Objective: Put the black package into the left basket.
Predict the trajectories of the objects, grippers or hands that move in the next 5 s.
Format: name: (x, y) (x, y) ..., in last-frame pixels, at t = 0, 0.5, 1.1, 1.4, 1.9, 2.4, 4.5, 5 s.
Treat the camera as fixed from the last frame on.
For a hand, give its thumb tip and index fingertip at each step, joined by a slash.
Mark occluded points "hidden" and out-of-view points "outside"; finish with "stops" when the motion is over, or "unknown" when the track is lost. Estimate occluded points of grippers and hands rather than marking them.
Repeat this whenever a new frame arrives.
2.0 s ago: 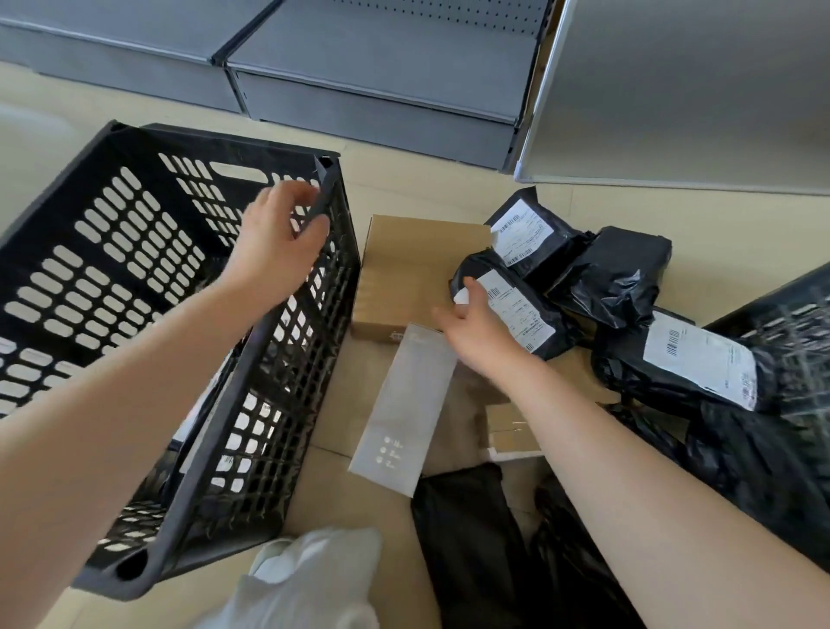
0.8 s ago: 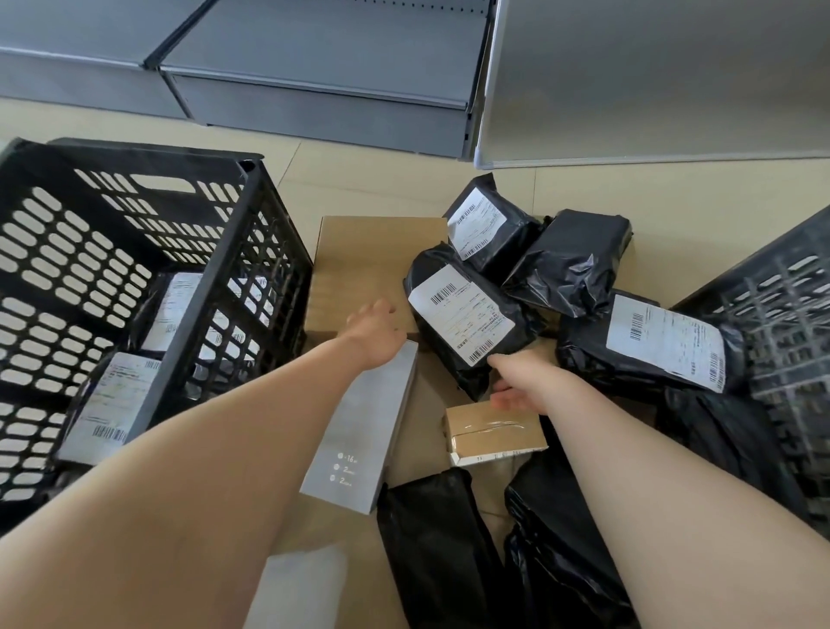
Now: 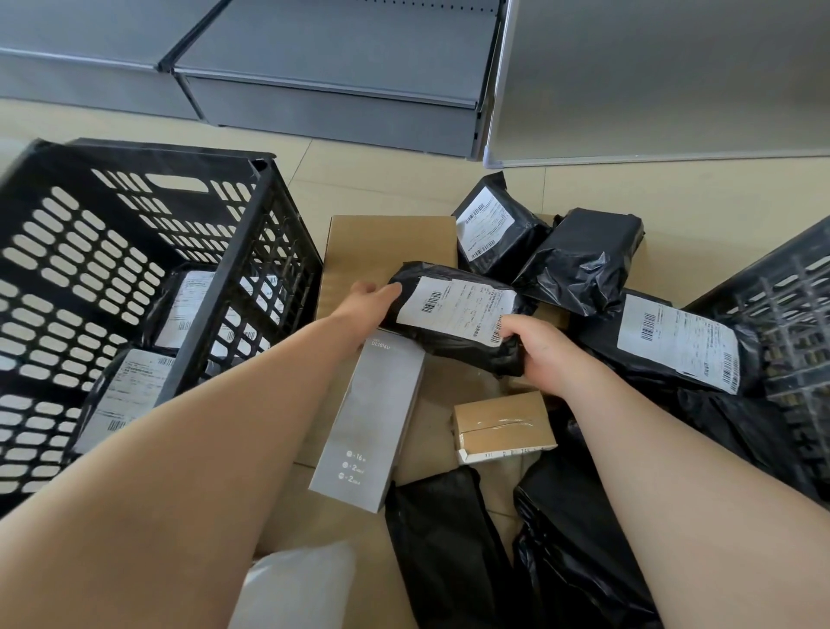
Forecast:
black plastic package with white label: (456, 315) (440, 343) (433, 367) (415, 348) (314, 242) (146, 247) hidden (211, 273)
left hand: (397, 281)/(376, 286) (389, 272)/(385, 280) (419, 332)/(419, 331) (387, 306)/(391, 317) (258, 214)/(276, 218) (79, 246)/(97, 236) unknown
right hand: (502, 342)/(485, 324) (505, 343)/(482, 315) (499, 327)/(481, 315) (502, 309)/(494, 296) (444, 287)/(432, 274) (239, 286)/(245, 297) (185, 331)/(229, 304) (190, 323)/(237, 298)

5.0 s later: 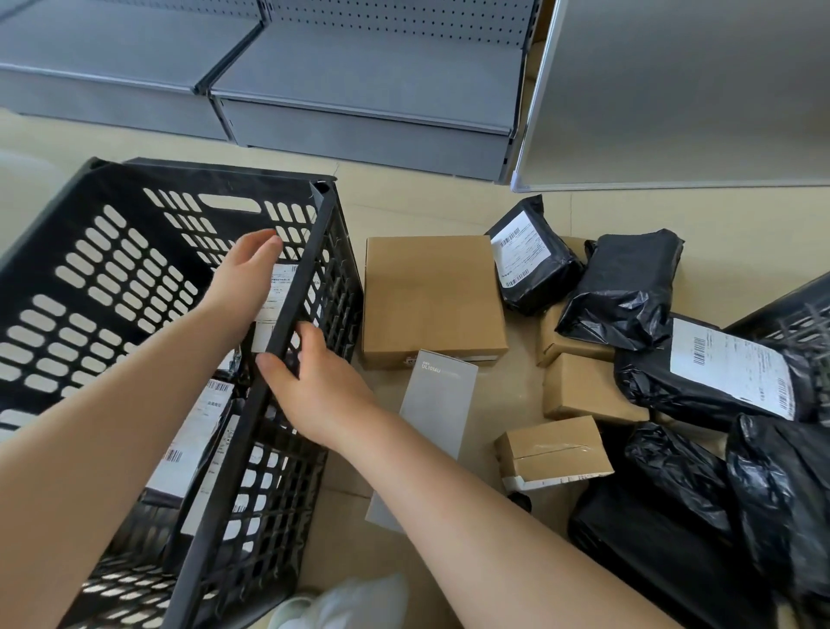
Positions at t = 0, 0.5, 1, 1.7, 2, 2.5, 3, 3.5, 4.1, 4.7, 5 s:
black plastic package with white label: (624, 288) (624, 288) (622, 286) (605, 285) (595, 292) (589, 291) (589, 272) (552, 284) (497, 308) (517, 318) (520, 348)
left hand: (283, 236)/(282, 227) (434, 256)/(426, 210) (501, 324)/(480, 305) (538, 325)/(532, 289) (542, 302)/(521, 284) (533, 284)/(504, 277) (529, 261)/(514, 278) (540, 285)/(529, 310) (538, 329)/(493, 332) (489, 349)/(509, 344) (476, 367)/(495, 366)
right hand: (268, 346)/(302, 320) (514, 322)/(523, 301) (629, 346)/(628, 328) (624, 301)/(628, 271) (595, 290)/(587, 278) (615, 276)/(597, 268) (593, 277)/(572, 274) (531, 311)/(576, 273) (550, 346)/(522, 300) (571, 304)/(580, 311) (566, 296)/(601, 262)

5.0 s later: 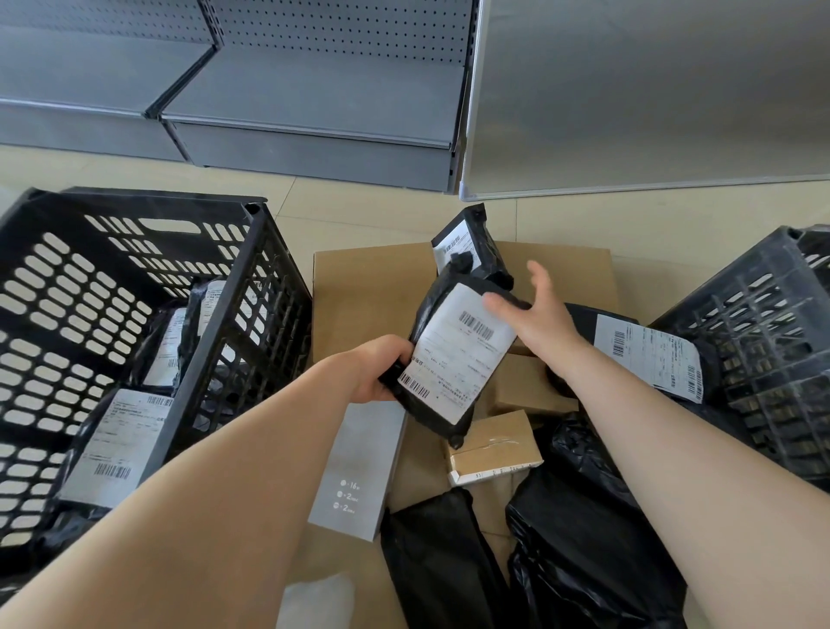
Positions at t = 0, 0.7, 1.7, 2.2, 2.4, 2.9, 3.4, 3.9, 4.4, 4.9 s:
black plastic package with white label: (454, 350) (470, 334) (411, 304) (380, 270) (336, 211) (53, 258) (100, 343) (148, 330) (171, 329) (166, 329)
left hand: (404, 370)/(421, 368) (396, 308)/(406, 330) (399, 305)/(371, 289) (359, 262)/(337, 241) (301, 210)/(297, 190) (25, 258)/(66, 238) (68, 327)/(73, 323) (120, 319)/(129, 309) (159, 342)/(135, 309) (148, 338)/(120, 309)
right hand: (480, 300)/(517, 267) (504, 309)/(507, 308) (427, 340)/(423, 331) (429, 286)/(404, 324) (416, 264)/(386, 310) (244, 294)/(261, 309) (176, 354)/(221, 304) stops

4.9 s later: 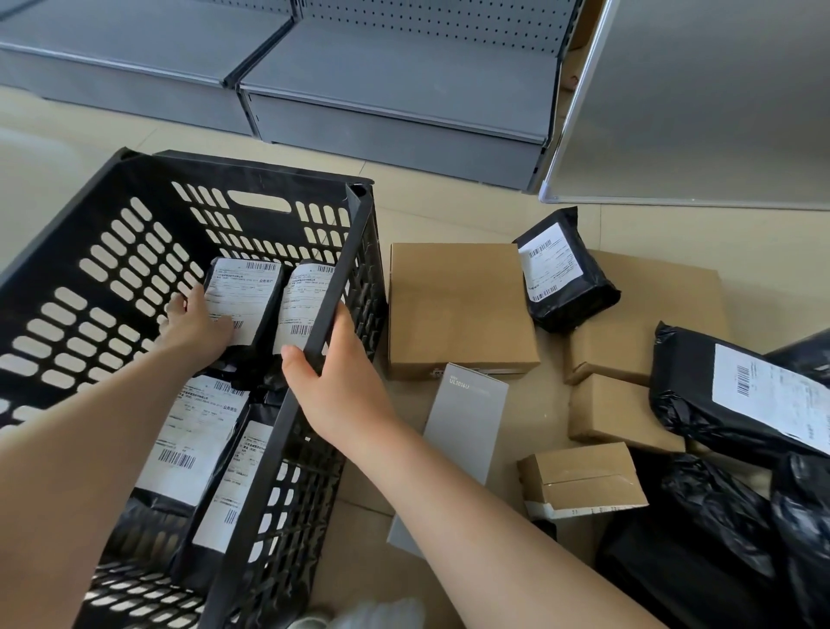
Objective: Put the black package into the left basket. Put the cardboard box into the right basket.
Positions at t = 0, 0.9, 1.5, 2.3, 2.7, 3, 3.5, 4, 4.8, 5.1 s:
black plastic package with white label: (243, 311) (262, 311) stops
cardboard box with red sticker: (460, 307) (460, 307) (460, 307) (480, 307) (487, 304) (497, 283) (552, 269) (691, 274) outside outside
dark plastic basket: (804, 353) (804, 353) (804, 353) (804, 353) (804, 353) (804, 353) (804, 353) outside outside outside
left hand: (225, 320)/(197, 285) (466, 233)/(456, 190) (416, 331)/(382, 321) (408, 334)/(399, 335) (418, 308)/(394, 301) (426, 290)/(395, 284) (471, 271)/(468, 282) (575, 266)/(563, 282) (697, 276)/(682, 289) (679, 269)/(659, 280)
right hand: (283, 341)/(324, 298) (607, 316)/(622, 295) (574, 339)/(577, 331) (525, 364)/(544, 342) (541, 340)/(545, 333) (557, 334)/(562, 322) (633, 308)/(628, 295) outside outside outside

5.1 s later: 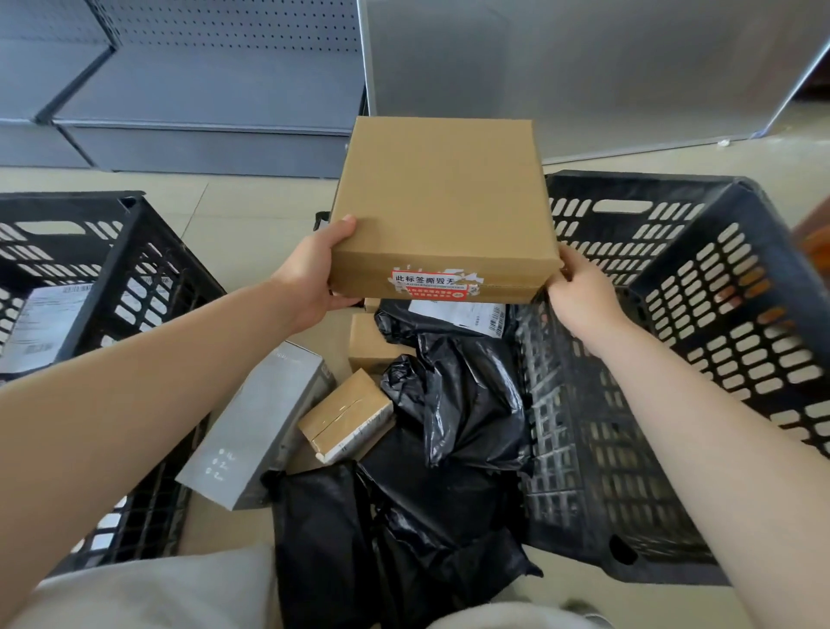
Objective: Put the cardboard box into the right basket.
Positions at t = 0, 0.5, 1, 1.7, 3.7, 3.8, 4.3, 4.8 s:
cardboard box with red sticker: (445, 208) (503, 172) (643, 186) (675, 299) (623, 328) (623, 329) (614, 326) (612, 326)
left hand: (356, 221)/(360, 233) (399, 194)/(400, 202) (526, 211)/(533, 218) (583, 323)/(582, 286) (569, 325)/(548, 269) (570, 325)/(548, 268) unknown
right hand: (549, 258)/(543, 242) (641, 197)/(590, 211) (761, 198)/(729, 196) (737, 297)/(754, 276) (558, 338)/(564, 338) (588, 358)/(624, 356) (578, 376)/(573, 376) (590, 375)/(586, 380)

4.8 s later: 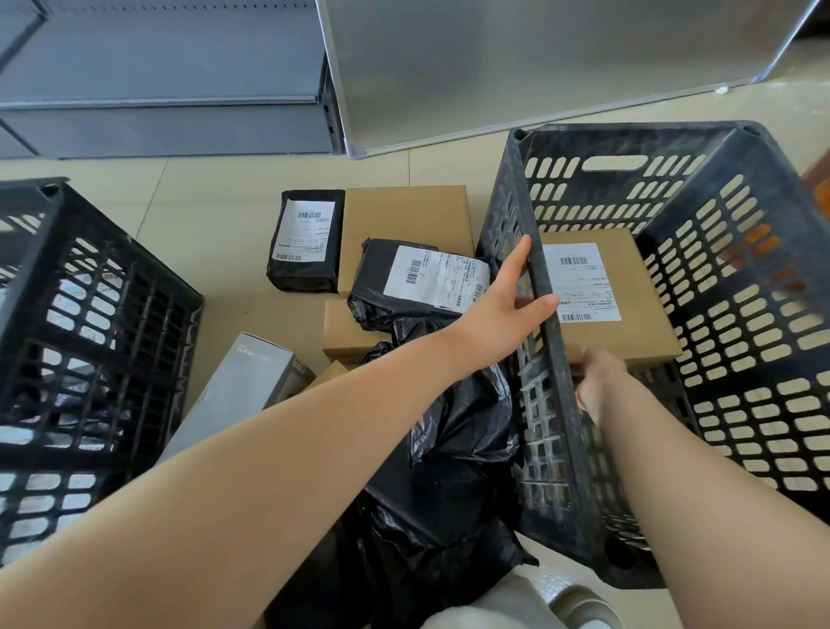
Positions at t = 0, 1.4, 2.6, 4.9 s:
crinkled black plastic package: (467, 415) (417, 399) (366, 309) outside
left hand: (547, 301)/(522, 240) (346, 345)/(344, 331) (365, 321)/(377, 327) outside
right hand: (582, 352)/(578, 357) (418, 356)/(436, 344) (466, 280)/(458, 265) outside/(32, 322)

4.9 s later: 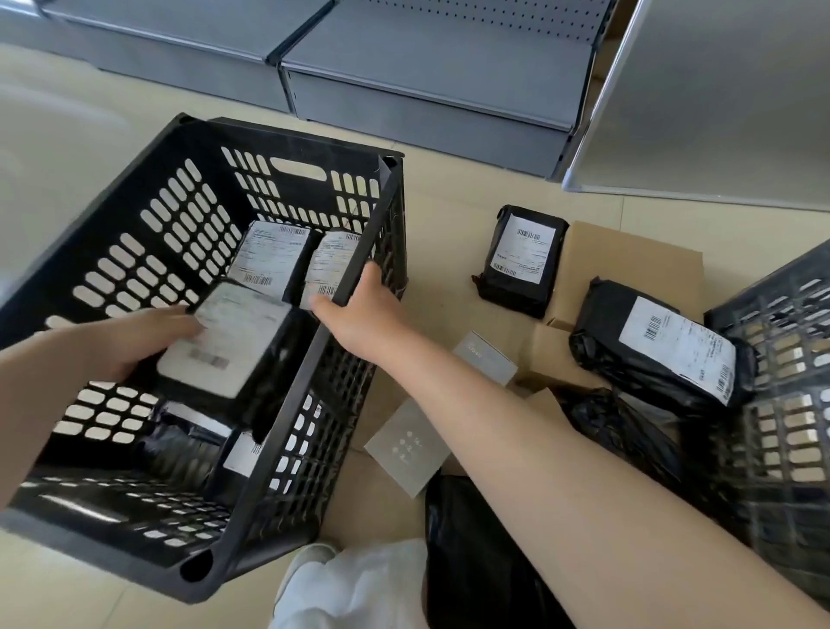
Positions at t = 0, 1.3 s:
crinkled black plastic package: (227, 350) (279, 381)
left hand: (206, 329)/(213, 330) (279, 388)/(262, 357)

